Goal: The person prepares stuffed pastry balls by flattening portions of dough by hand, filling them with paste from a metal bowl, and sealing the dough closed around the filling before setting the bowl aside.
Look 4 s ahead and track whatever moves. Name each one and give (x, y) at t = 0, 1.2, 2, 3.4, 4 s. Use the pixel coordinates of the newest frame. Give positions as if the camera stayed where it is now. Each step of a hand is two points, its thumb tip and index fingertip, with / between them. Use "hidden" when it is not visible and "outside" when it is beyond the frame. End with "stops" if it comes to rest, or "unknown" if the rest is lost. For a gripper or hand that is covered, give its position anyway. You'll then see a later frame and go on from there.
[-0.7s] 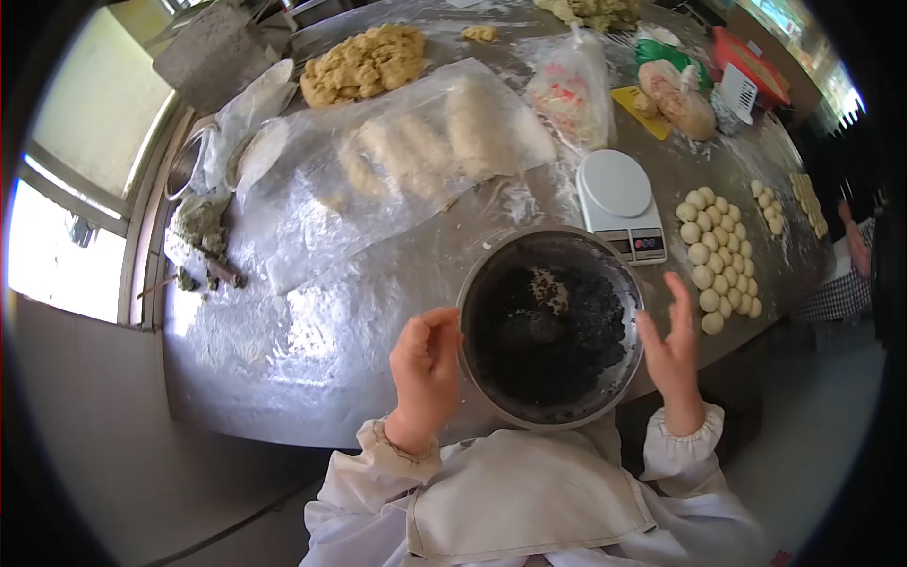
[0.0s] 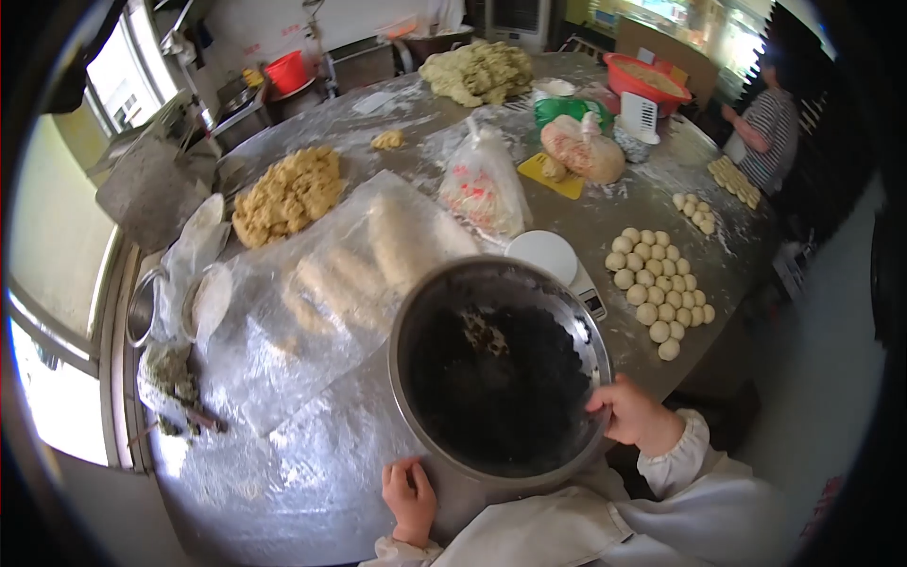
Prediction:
metal bowl of black paste: (499, 369) (502, 125) stops
small bunch of dough scraps: hidden (482, 469) (482, 469) (497, 440) hidden
left hand: (413, 466)/(415, 462) (413, 459)/(407, 450) (403, 463)/(395, 456) (439, 459)/(434, 448) (477, 447)/(481, 439)
right hand: (591, 403)/(582, 390) (531, 123)/(530, 121) (432, 297)/(436, 294) (504, 451)/(488, 430) (481, 436)/(465, 441)

